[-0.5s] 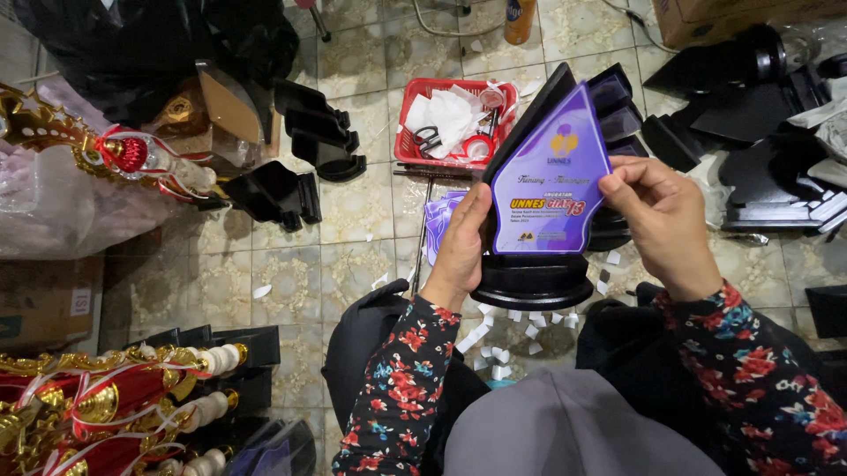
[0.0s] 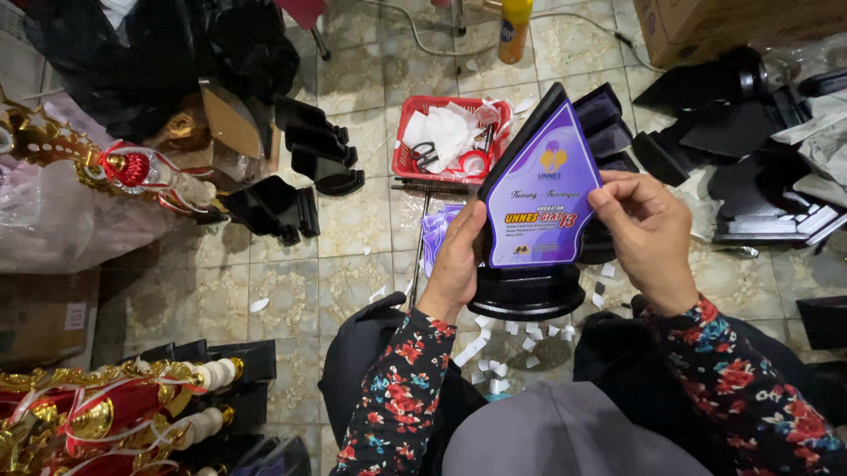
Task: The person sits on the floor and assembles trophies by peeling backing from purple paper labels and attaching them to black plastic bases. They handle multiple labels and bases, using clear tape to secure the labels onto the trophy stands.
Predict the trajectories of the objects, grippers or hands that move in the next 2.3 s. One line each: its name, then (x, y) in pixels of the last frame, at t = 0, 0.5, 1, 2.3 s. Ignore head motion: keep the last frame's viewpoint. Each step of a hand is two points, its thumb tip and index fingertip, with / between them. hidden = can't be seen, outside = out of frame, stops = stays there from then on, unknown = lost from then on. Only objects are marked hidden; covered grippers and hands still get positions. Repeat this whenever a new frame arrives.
purple printed label: (543, 196) (540, 196) (543, 201) (594, 253)
black trophy stand: (527, 287) (524, 288) (525, 290) (537, 331)
left hand: (483, 205)/(505, 191) (483, 205)/(507, 184) (487, 208)/(509, 190) (540, 263)/(547, 247)
right hand: (595, 192)/(599, 198) (592, 193)/(600, 200) (589, 197)/(600, 202) (645, 165)/(654, 199)

